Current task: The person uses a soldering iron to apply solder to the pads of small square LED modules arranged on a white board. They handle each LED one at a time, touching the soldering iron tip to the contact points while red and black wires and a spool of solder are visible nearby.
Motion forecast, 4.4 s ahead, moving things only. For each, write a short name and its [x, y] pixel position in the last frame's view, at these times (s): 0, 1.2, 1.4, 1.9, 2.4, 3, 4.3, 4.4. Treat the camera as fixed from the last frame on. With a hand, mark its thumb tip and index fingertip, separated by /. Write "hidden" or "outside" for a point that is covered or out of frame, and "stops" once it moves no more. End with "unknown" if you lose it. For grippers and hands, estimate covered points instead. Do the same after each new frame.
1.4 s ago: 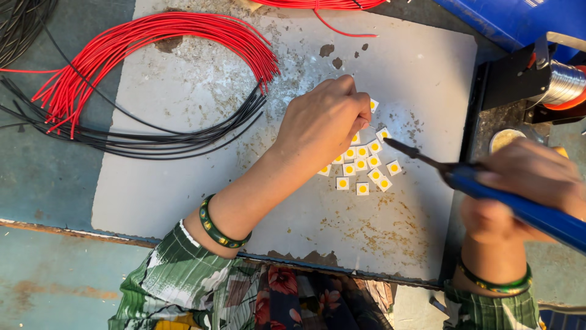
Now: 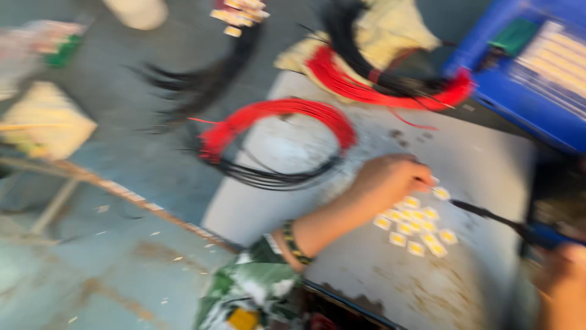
blue soldering iron: hidden [545, 291] [533, 287] [521, 284] [521, 290] [527, 286] [461, 262] [459, 262]
piece of solder wire: hidden [429, 237] [421, 235] [414, 234] [415, 237] [412, 220] hidden hidden
left hand: [431, 186]/[431, 181] [414, 224]/[413, 226] [405, 221]/[404, 224] [400, 220]/[399, 223] [402, 223]/[402, 225] [402, 210]/[397, 209] [370, 214]/[367, 211] [369, 213]/[366, 211]

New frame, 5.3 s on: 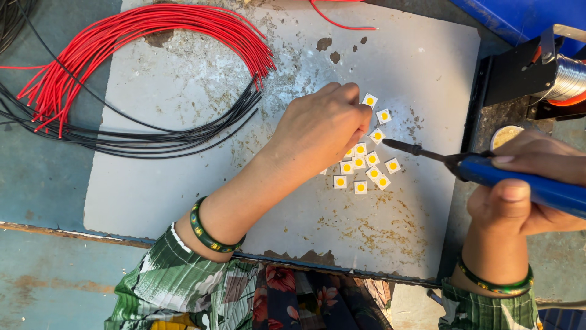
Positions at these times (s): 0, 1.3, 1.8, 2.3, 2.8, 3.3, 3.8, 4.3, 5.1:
blue soldering iron: [485, 172] [476, 154] [496, 123] [497, 114] [476, 109] [465, 107] [486, 113] [474, 119] [460, 125]
piece of solder wire: [368, 135] [359, 112] [359, 109] [359, 106] [359, 104] [359, 105] [358, 106] [358, 107] hidden
square white and yellow LED module: [384, 116] [384, 116] [384, 116] [362, 35] [325, 11] stops
square white and yellow LED module: [377, 136] [377, 136] [377, 136] [367, 89] [360, 94] stops
left hand: [359, 129]/[353, 129] [347, 107]/[344, 107] [359, 102]/[354, 101] [354, 83]/[351, 79] [347, 96]/[342, 98] [345, 93]/[341, 95] [342, 98]/[339, 101] [341, 108]/[339, 109] [336, 110]/[331, 110]
right hand: [504, 185]/[512, 157] [495, 163]/[507, 142] [528, 134]/[527, 113] [533, 122]/[529, 101] [490, 112]/[511, 93] [475, 105]/[496, 88] [518, 122]/[513, 99] [503, 131]/[504, 106] [489, 137]/[490, 113]

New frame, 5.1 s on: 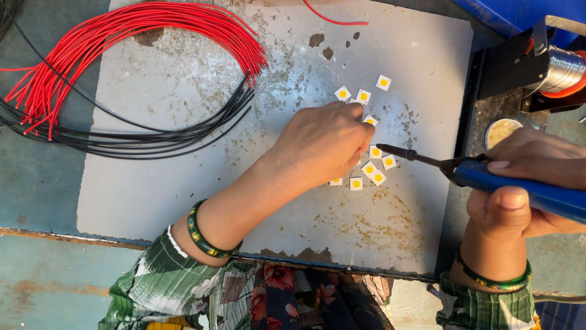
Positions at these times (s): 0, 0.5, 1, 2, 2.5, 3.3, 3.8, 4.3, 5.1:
blue soldering iron: [483, 176] [471, 184] [470, 192] [471, 190] [509, 182] [503, 183] [489, 184] [483, 182] [495, 188]
left hand: [359, 146]/[354, 145] [357, 148]/[352, 148] [352, 146]/[348, 145] [346, 123]/[344, 124] [361, 144]/[357, 142] [366, 146]/[364, 145] [358, 148]/[355, 147] [350, 147]/[355, 145] [358, 157]/[353, 158]
right hand: [512, 194]/[511, 165] [478, 197]/[493, 168] [480, 202]/[494, 174] [495, 213]/[505, 185] [553, 203]/[539, 177] [525, 194]/[534, 169] [504, 190]/[515, 169] [503, 191]/[514, 166] [529, 206]/[521, 175]

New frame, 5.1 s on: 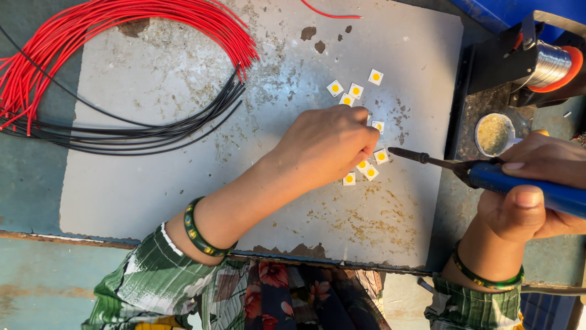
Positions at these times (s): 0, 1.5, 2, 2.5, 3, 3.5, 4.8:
blue soldering iron: [494, 178] [492, 191] [485, 193] [483, 193] [503, 192] [508, 194] [466, 181]
left hand: [363, 151]/[358, 152] [374, 154]/[367, 152] [372, 154]/[366, 152] [372, 155]/[365, 153] [366, 154]/[360, 156] [362, 142]/[361, 141] [348, 147]/[345, 147]
right hand: [527, 194]/[519, 166] [506, 204]/[512, 179] [500, 207]/[506, 180] [500, 209]/[504, 182] [544, 215]/[529, 185] [559, 215]/[538, 188] [482, 188]/[495, 170]

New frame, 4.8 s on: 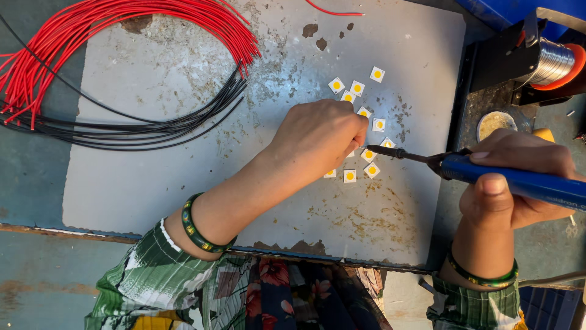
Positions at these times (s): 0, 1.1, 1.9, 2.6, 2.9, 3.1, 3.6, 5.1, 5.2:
blue soldering iron: [472, 171] [488, 176] [481, 168] [475, 169] [473, 171] [467, 180] [491, 169] [475, 173] [474, 173]
square white and yellow LED module: [379, 125] [379, 125] [379, 125] [379, 125] [379, 125] [379, 125] [381, 108] [380, 97] [380, 97]
left hand: [355, 140]/[352, 140] [356, 147]/[354, 143] [364, 140]/[360, 138] [360, 140]/[357, 137] [360, 140]/[357, 137] [356, 139]/[352, 135] [355, 127]/[356, 123] [362, 146]/[357, 145] [361, 145]/[356, 145]
right hand: [489, 176]/[501, 160] [531, 188]/[519, 165] [514, 176]/[505, 153] [502, 174]/[504, 151] [496, 178]/[499, 156] [490, 190]/[503, 168] [533, 182]/[521, 159] [497, 176]/[507, 162] [495, 177]/[504, 162]

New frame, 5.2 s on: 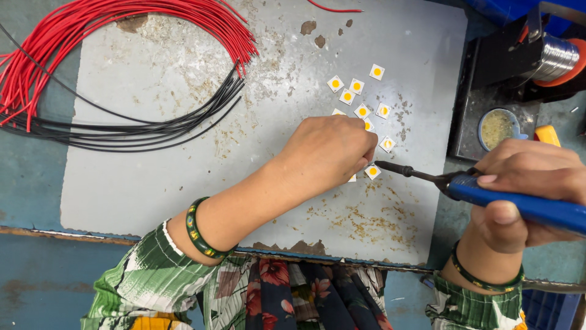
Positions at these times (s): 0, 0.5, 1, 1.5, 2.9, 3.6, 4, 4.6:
blue soldering iron: [480, 191] [477, 195] [479, 199] [492, 181] [485, 187] [473, 204] [467, 205] [489, 221]
right hand: [501, 197]/[511, 180] [492, 201]/[502, 184] [499, 211]/[504, 188] [522, 192]/[521, 169] [484, 191]/[494, 175] [454, 212]/[466, 185] [461, 217]/[473, 187] [525, 241]/[550, 227]

